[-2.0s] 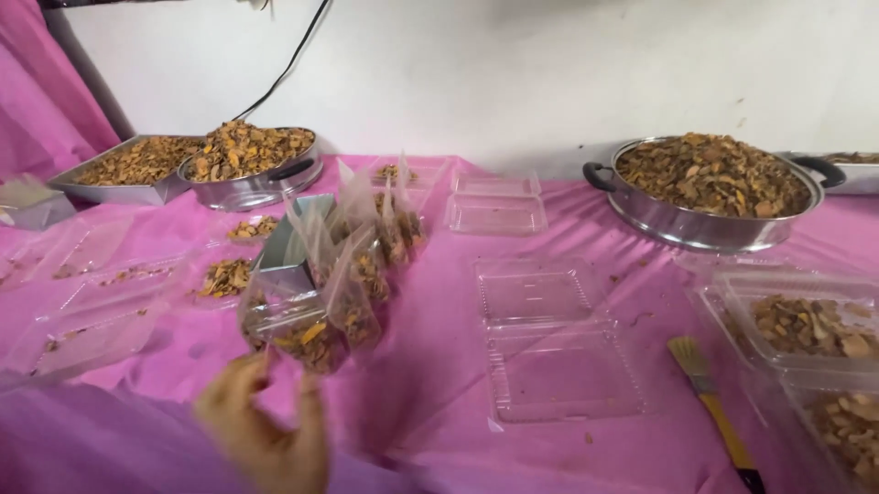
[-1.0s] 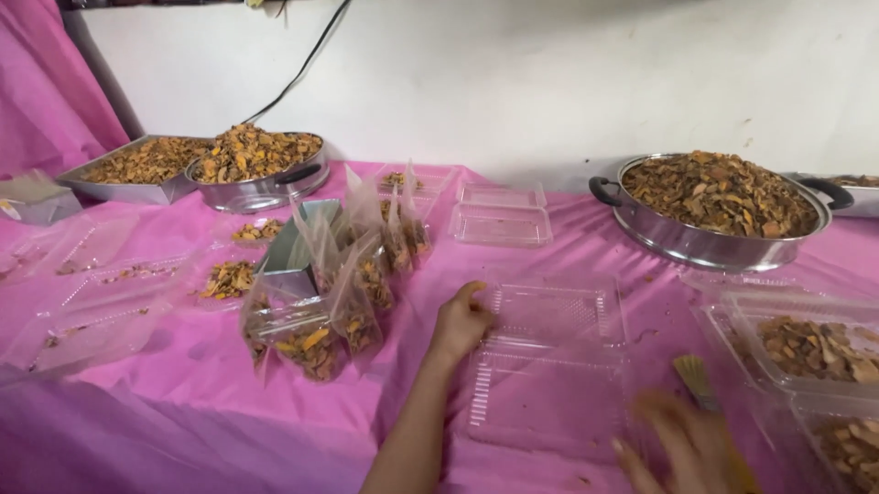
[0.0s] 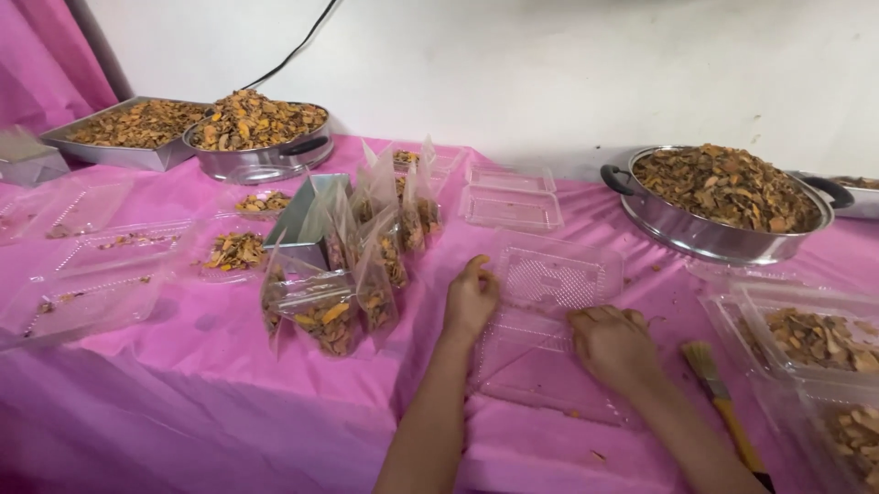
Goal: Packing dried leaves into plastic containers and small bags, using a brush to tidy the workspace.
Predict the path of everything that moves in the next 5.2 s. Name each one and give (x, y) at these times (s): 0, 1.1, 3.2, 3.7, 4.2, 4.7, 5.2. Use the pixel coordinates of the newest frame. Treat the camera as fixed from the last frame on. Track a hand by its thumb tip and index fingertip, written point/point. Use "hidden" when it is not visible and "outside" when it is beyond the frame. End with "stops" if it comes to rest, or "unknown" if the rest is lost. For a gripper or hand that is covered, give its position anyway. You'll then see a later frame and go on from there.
empty clear clamshell container: (547, 327) (536, 190) (508, 194) stops
clear clamshell container with dried slices: (831, 377) hidden hidden (868, 412) (868, 408) (713, 374) (555, 339)
left hand: (495, 281)/(490, 257) (490, 265)/(482, 254) (497, 299)/(498, 300) (495, 300)/(499, 302) (492, 301)/(497, 302) (497, 297)/(499, 295) (479, 266)/(477, 265)
right hand: (579, 336)/(572, 326) (553, 170)/(550, 149) unknown

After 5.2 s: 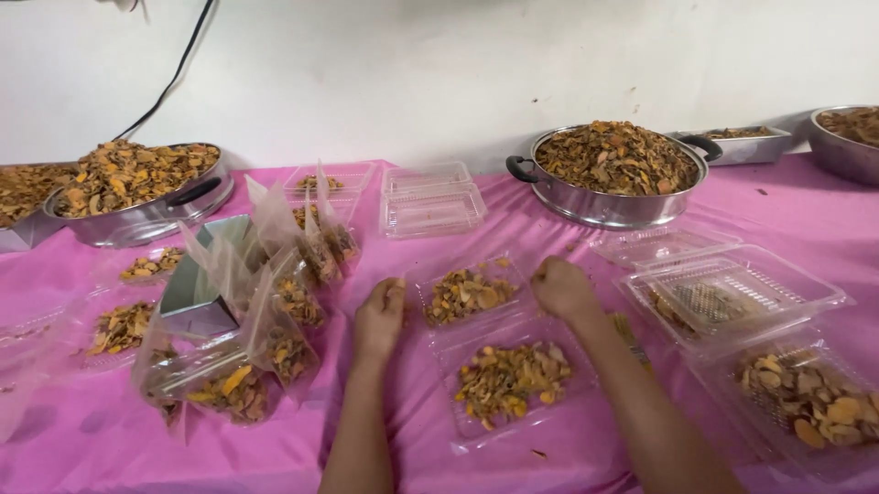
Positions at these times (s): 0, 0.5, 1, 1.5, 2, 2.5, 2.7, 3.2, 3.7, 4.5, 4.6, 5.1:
clear clamshell container with dried slices: (492, 339) (489, 343) (495, 343) (489, 339) (489, 339) (495, 342) (498, 341) (498, 338) (500, 339) (506, 347) (506, 345) (478, 325)
empty clear clamshell container: (711, 274) (678, 268) (544, 188) (409, 197) stops
yellow-handled paintbrush: (632, 346) (632, 346) (632, 346) (632, 346) (632, 346) (632, 346) (632, 346) (632, 346) (618, 367) (613, 347) (603, 344) (532, 382)
left hand: (400, 285)/(400, 283) (417, 299)/(412, 291) (420, 300)/(416, 287) (432, 299)/(425, 301) (431, 298)/(422, 300) (430, 294)/(420, 298) (426, 297)/(422, 285) (419, 292)/(415, 283) (433, 297)/(420, 282) (439, 305)/(435, 289) (439, 305)/(435, 290) (414, 291)/(407, 282)
right hand: (536, 281)/(540, 280) (668, 289)/(677, 277) (605, 138)/(606, 138) (413, 174)/(422, 139) (485, 214)/(512, 184) (493, 203)/(515, 189) (532, 253)/(542, 233) (630, 374)/(625, 317) (642, 384)/(646, 367) (624, 420)/(628, 350) (616, 427)/(622, 347) (568, 399)/(570, 387)

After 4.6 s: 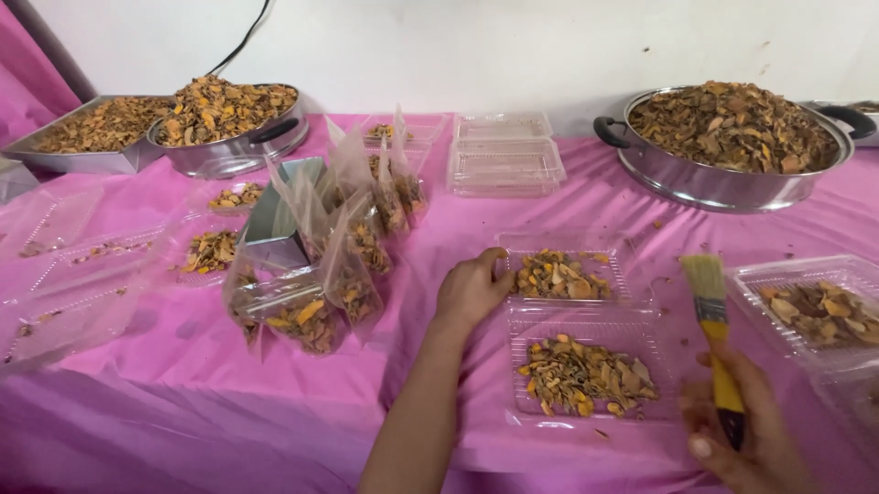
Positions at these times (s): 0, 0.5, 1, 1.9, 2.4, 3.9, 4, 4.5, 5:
clear clamshell container with dried slices: (577, 327) (547, 301) (551, 301) (553, 304) (553, 305) (578, 304) stops
yellow-handled paintbrush: (717, 346) (630, 376) (619, 373) (587, 388) (660, 389) (734, 381) (733, 383) (749, 391) (758, 397)
left hand: (510, 275)/(505, 258) (484, 256)/(477, 247) (483, 256)/(475, 255) (487, 260)/(482, 250) (486, 257)/(479, 246) (619, 335)/(632, 320) (616, 318)/(623, 299) (609, 311)/(613, 293) (613, 322)/(618, 319)
right hand: (698, 435)/(718, 349) (649, 395)/(652, 384) (627, 398)/(627, 379) (607, 404)/(606, 387) (681, 418)/(673, 393) (744, 383)/(745, 376) (743, 386)/(745, 378) (732, 409)/(734, 396) (741, 417)/(745, 404)

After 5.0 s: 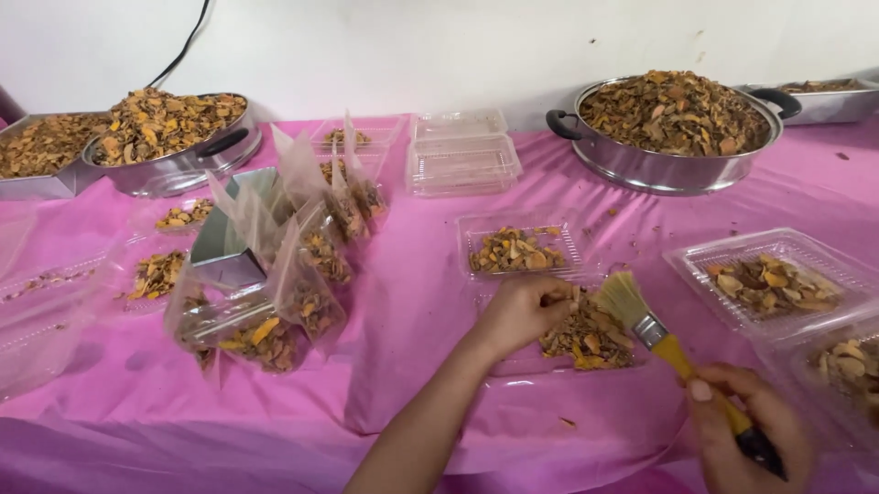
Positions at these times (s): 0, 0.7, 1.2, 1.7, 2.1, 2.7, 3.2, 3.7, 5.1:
yellow-handled paintbrush: (683, 365) (643, 382) (627, 382) (711, 383) (692, 380) (668, 369) (667, 363) (708, 395) (672, 375)
left hand: (573, 306)/(577, 303) (571, 297)/(575, 290) (555, 286)/(556, 283) (547, 329)/(543, 314) (572, 316)/(573, 308) (577, 305)/(582, 286) (572, 295)/(577, 272) (490, 307)/(495, 307) (537, 349)/(538, 350)
right hand: (691, 384)/(694, 372) (672, 391)/(670, 378) (660, 390)/(656, 378) (741, 391)/(732, 390) (705, 392)/(708, 382) (672, 396)/(669, 381) (667, 391)/(664, 379) (719, 400)/(720, 394) (669, 390)/(673, 373)

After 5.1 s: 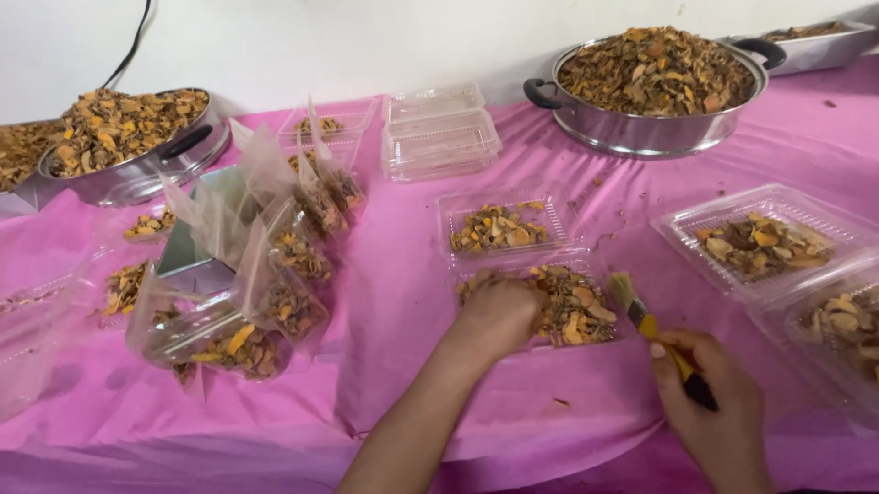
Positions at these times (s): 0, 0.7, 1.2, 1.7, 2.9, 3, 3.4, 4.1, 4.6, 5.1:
yellow-handled paintbrush: (659, 340) (657, 346) (650, 352) (660, 347) (691, 347) (685, 347) (679, 354) (662, 360) (655, 349) (712, 334)
left hand: (524, 325)/(526, 327) (566, 331)/(550, 318) (561, 289)/(563, 289) (554, 280)/(554, 288) (544, 308)/(535, 290) (541, 303)/(536, 293) (557, 310)/(541, 291) (557, 279)/(558, 288) (501, 254)/(495, 261) (547, 313)/(530, 291)
right hand: (656, 356)/(661, 339) (658, 363)/(660, 351) (678, 369)/(669, 359) (666, 377)/(662, 358) (699, 360)/(702, 345) (696, 361)/(699, 346) (692, 367)/(695, 351) (664, 380)/(661, 367) (658, 369)/(653, 354) (726, 343)/(721, 332)

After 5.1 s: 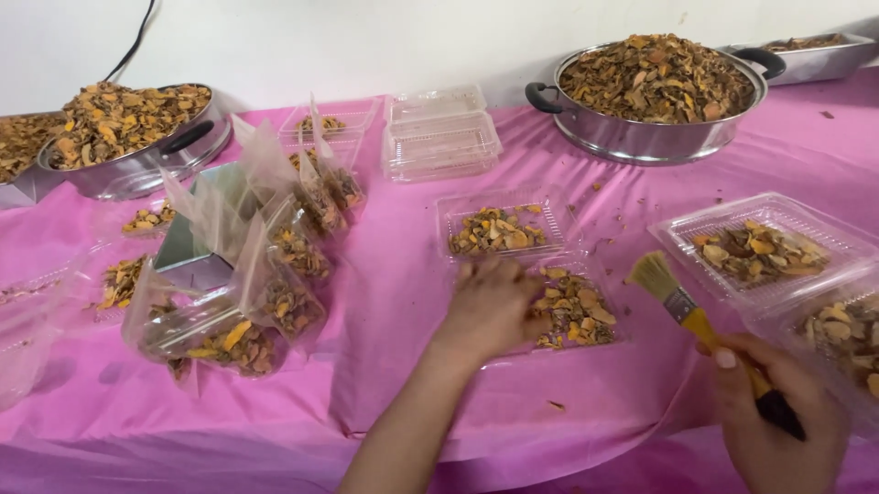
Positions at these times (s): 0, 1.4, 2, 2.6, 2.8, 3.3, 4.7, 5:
yellow-handled paintbrush: (710, 338) (647, 333) (657, 333) (627, 358) (661, 353) (670, 364) (644, 364) (618, 354)
left hand: (546, 314)/(529, 292) (538, 330)/(547, 315) (541, 317)/(534, 326) (549, 283)/(553, 293) (551, 279)/(558, 283) (460, 280)/(483, 269) (553, 280)/(561, 275) (546, 275)/(554, 265)
right hand: (724, 347)/(720, 336) (642, 357)/(649, 338) (656, 355)/(659, 338) (652, 377)/(645, 360) (656, 376)/(649, 355) (683, 379)/(675, 363) (661, 385)/(656, 366) (639, 378)/(634, 359)

